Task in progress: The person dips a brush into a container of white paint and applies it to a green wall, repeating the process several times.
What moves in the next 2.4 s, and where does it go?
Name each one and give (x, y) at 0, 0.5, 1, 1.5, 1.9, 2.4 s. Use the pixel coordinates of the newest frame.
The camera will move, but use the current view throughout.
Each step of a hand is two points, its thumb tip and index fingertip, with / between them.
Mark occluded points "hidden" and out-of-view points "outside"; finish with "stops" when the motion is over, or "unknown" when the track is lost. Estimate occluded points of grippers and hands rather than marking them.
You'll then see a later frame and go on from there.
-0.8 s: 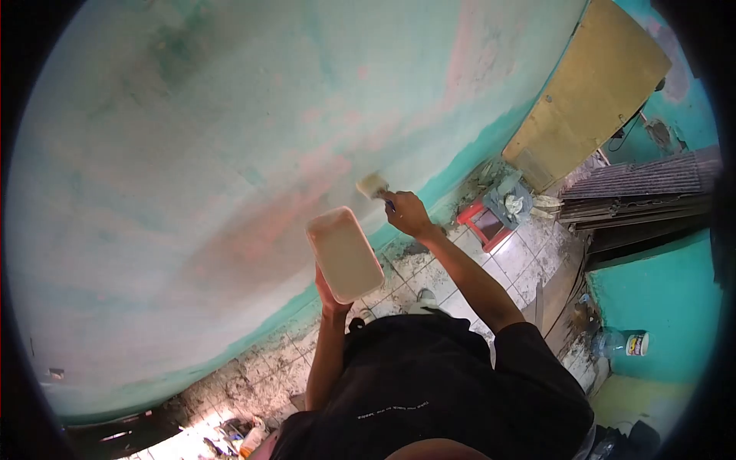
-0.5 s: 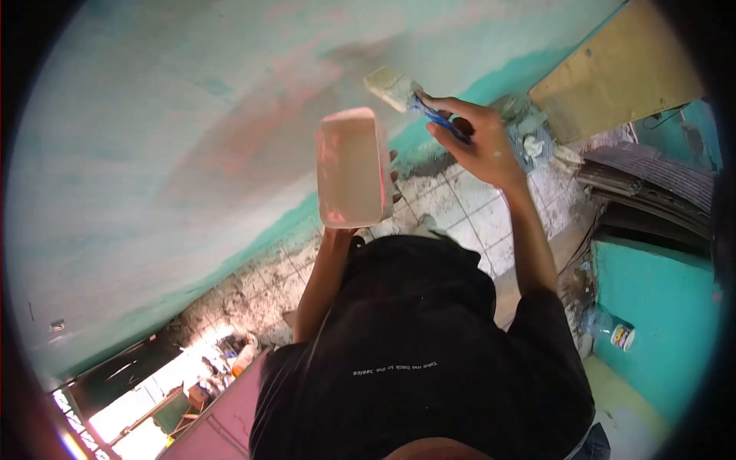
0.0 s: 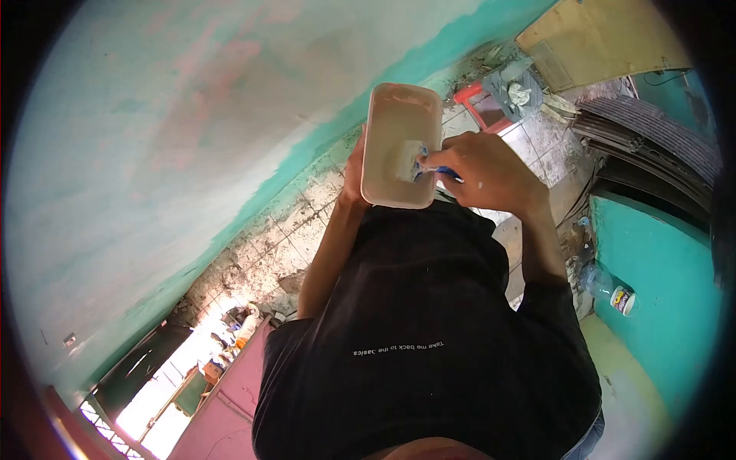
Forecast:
pink rectangular paint container: (401, 145) (403, 135) (315, 139) (256, 167) (251, 173) (247, 173)
paintbrush with blue handle: (423, 164) (453, 154) (359, 119) (265, 3) hidden hidden
left hand: (367, 132)/(396, 120) (373, 127)/(394, 112) (288, 142)/(309, 119) (236, 168)/(247, 152) (229, 168)/(247, 158) (221, 170)/(242, 159)
right hand: (445, 176)/(429, 162) (475, 168)/(459, 143) (380, 131)/(361, 103) (291, 11)/outside unknown

